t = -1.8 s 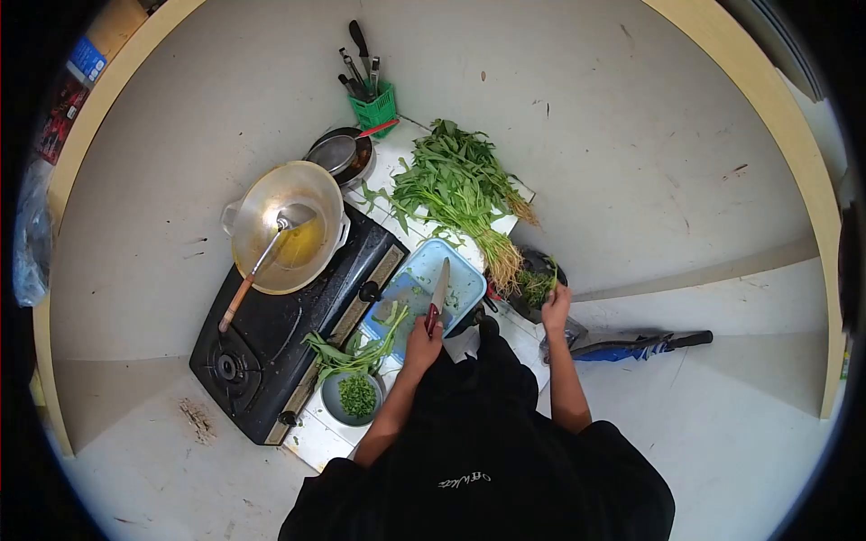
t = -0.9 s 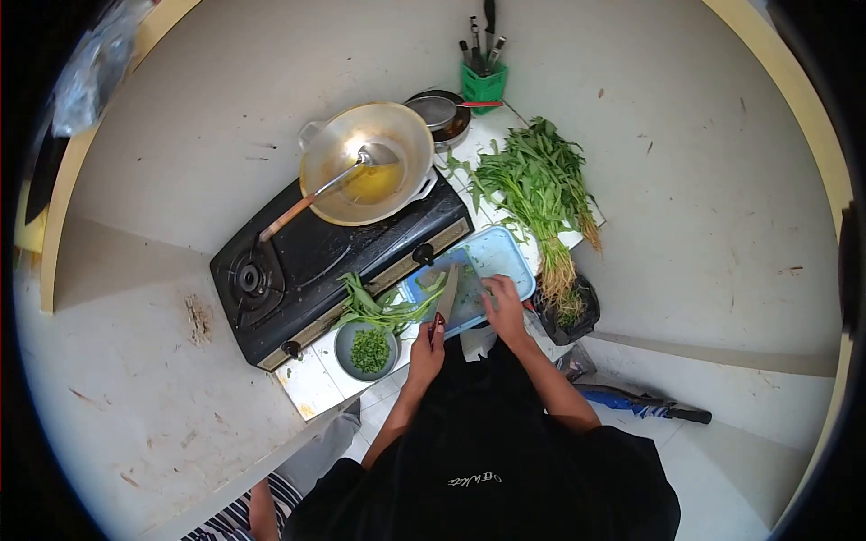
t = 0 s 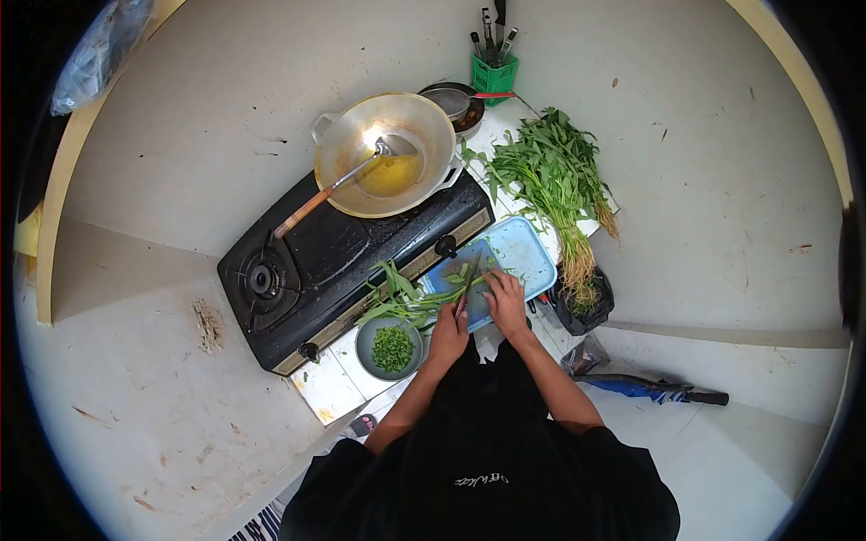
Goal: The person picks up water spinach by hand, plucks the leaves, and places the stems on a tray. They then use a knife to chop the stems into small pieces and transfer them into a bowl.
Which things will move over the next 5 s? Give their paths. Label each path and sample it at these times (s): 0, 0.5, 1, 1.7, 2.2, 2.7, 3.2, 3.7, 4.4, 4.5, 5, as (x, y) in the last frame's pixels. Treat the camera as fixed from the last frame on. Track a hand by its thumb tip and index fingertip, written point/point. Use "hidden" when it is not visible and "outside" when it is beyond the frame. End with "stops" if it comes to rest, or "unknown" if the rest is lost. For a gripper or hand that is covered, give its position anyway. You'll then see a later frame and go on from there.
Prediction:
red-handled knife: (465, 288) (436, 278) (461, 282) (464, 273) (463, 282) stops
water spinach stalk: (430, 298) (424, 286) (541, 248) (551, 252) (536, 253) (551, 248) (564, 235) (548, 237) (567, 231) (564, 232) (545, 236)
left hand: (464, 309)/(455, 303) (436, 309)/(428, 300) (452, 310)/(445, 299) (458, 295)/(445, 283) (525, 253)/(527, 256) (541, 245)/(542, 251) (545, 254)/(548, 258) (545, 242)/(546, 246) (516, 243)/(512, 246) (514, 244)/(507, 247) (544, 229)/(541, 231)
right hand: (487, 290)/(486, 275) (484, 290)/(484, 285) (542, 291)/(543, 286) (536, 301)/(534, 293) (533, 298)/(532, 291) (566, 282)/(558, 279) (579, 260)/(568, 256) (554, 267)/(546, 267) (567, 268)/(564, 259) (564, 268)/(564, 259) (555, 275)/(558, 264)

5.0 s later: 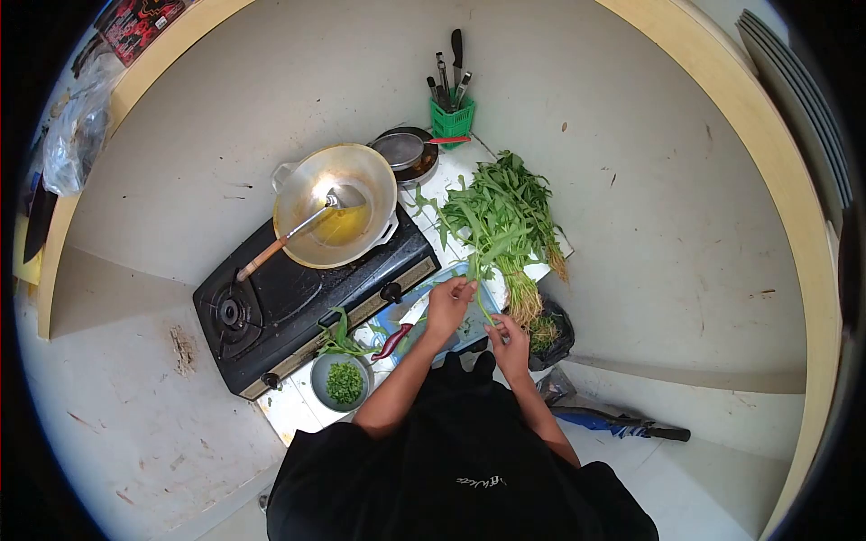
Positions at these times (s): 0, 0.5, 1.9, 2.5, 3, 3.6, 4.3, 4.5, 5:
water spinach stalk: (478, 288) (486, 289) (464, 293) (496, 294) (496, 292) (490, 292) (493, 293) (486, 293) (487, 300)
left hand: (477, 282)/(475, 283) (447, 262)/(448, 268) (448, 273)/(452, 273) (459, 285)/(454, 264) (476, 288)/(480, 286) (475, 281)/(474, 281) (468, 269)/(473, 267) (467, 260)/(473, 269) (473, 269)/(475, 270)
right hand: (489, 324)/(493, 314) (498, 328)/(498, 321) (487, 333)/(484, 328) (515, 325)/(504, 323) (517, 322)/(505, 319) (516, 325)/(503, 323) (521, 327)/(506, 326) (519, 331)/(506, 331) (516, 348)/(504, 349)

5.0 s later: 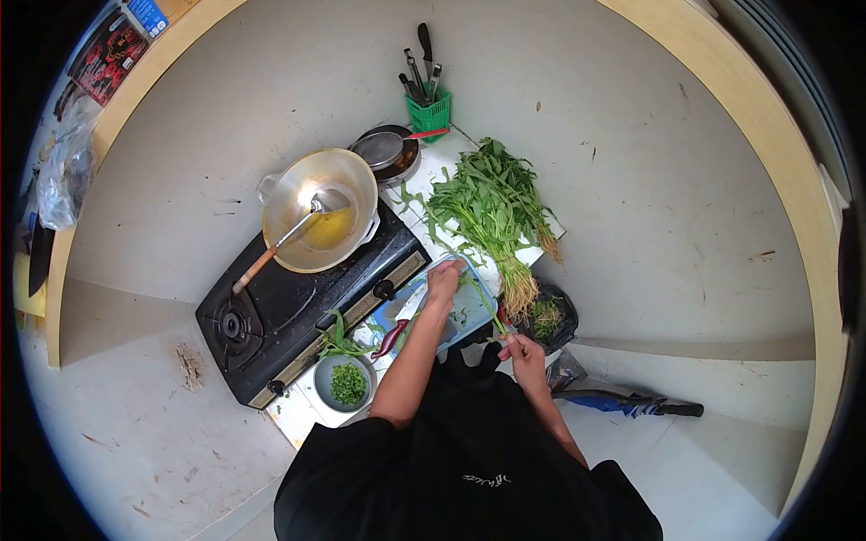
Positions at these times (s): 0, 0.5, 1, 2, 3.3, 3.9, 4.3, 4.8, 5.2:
water spinach stalk: (478, 288) (475, 316) (493, 290) (485, 298) (497, 285) (477, 293) (499, 292) (410, 325) (349, 337)
left hand: (462, 259)/(464, 259) (442, 262)/(445, 259) (446, 276)/(445, 272) (430, 260)/(431, 261) (451, 275)/(453, 255) (446, 268)/(450, 265) (438, 261)/(430, 256) (406, 321)/(418, 323) (324, 338)/(334, 336)
right hand: (510, 334)/(499, 336) (510, 338)/(499, 341) (525, 324)/(511, 324) (517, 327)/(502, 331) (531, 321)/(515, 322) (503, 327)/(488, 329) (523, 321)/(505, 322) (451, 333)/(447, 330) (403, 334)/(399, 322)

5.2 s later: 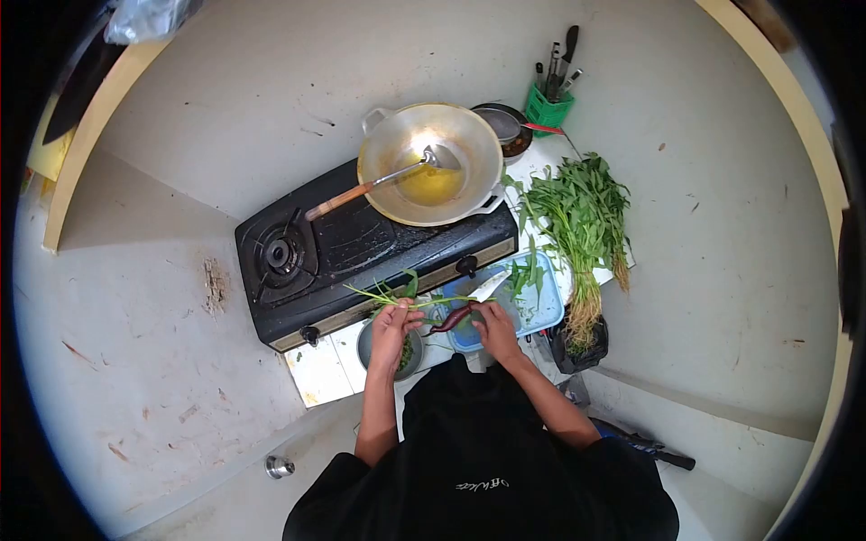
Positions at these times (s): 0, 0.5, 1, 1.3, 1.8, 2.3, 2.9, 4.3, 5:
red-handled knife: (472, 302) (472, 302) (472, 302) (468, 285) stops
water spinach stalk: (402, 292) (402, 292) (419, 306) (445, 329) (475, 349) (560, 270) (595, 274) (607, 290) (586, 275)
left hand: (402, 298)/(412, 300) (439, 300)/(442, 296) (445, 326)/(439, 312) (445, 312)/(436, 304) (436, 309)/(430, 300) (444, 314)/(433, 296) (574, 311)/(571, 307) (532, 268)/(529, 272) (592, 287)/(584, 297)
right hand: (477, 317)/(477, 303) (469, 319)/(470, 309) (476, 314)/(477, 306) (480, 329)/(482, 324) (531, 354)/(528, 348) (564, 320)/(561, 317) (581, 307)/(581, 301) (600, 322)/(603, 312) (579, 325)/(582, 315)

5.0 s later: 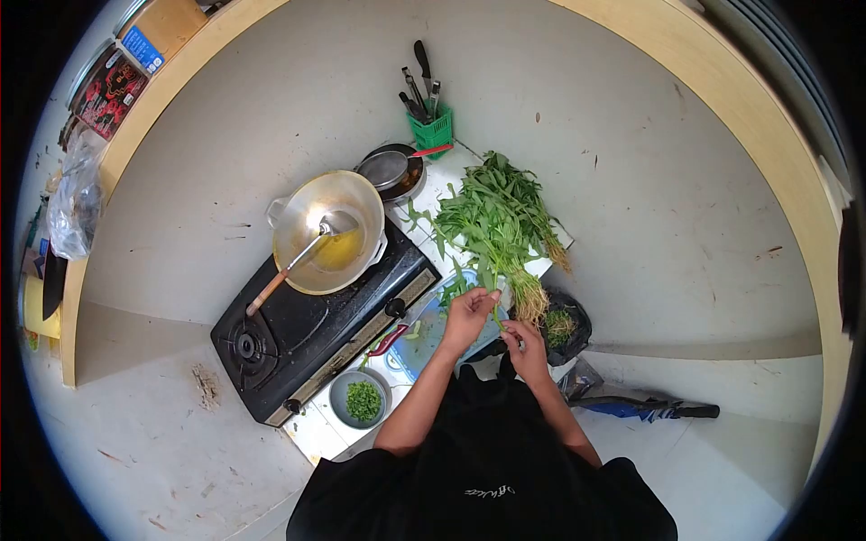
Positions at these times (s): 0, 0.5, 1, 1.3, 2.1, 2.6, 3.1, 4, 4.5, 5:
water spinach stalk: (492, 281) (499, 285) (516, 287) (509, 292) (490, 298) (490, 297) (491, 303) (497, 300) (494, 306) (494, 308)
left hand: (499, 293)/(496, 304) (492, 296)/(492, 301) (496, 304)/(499, 310) (495, 301)/(502, 302) (449, 273)/(457, 278) (486, 289)/(500, 290) (481, 284)/(488, 286) (452, 286)/(448, 300) (493, 289)/(502, 296) (483, 289)/(490, 299)

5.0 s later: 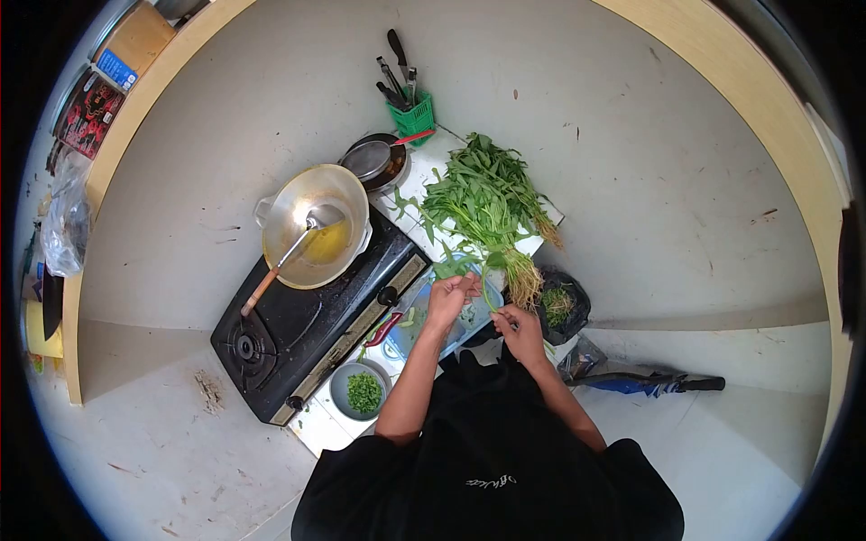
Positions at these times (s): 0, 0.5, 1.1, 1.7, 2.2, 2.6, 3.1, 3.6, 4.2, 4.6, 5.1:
water spinach stalk: (484, 288) (491, 293) (481, 304) (478, 309) (505, 295) (501, 290) (492, 298) (497, 297) (489, 300) (488, 299) (491, 310)
left hand: (472, 270)/(480, 280) (450, 266)/(456, 271) (474, 286)/(474, 291) (455, 263)/(459, 273) (453, 283)/(449, 289) (477, 286)/(478, 275) (473, 283)/(470, 278) (446, 266)/(446, 264) (469, 263)/(475, 269) (467, 262)/(468, 266) (438, 266)/(442, 267)
right hand: (494, 313)/(497, 313) (500, 315)/(505, 317) (497, 323)/(502, 322) (494, 327)/(502, 328) (513, 316)/(512, 313) (510, 313)/(504, 313) (502, 319)/(497, 318) (508, 319)/(504, 318) (504, 321)/(505, 317) (505, 322)/(506, 319) (506, 332)/(509, 330)

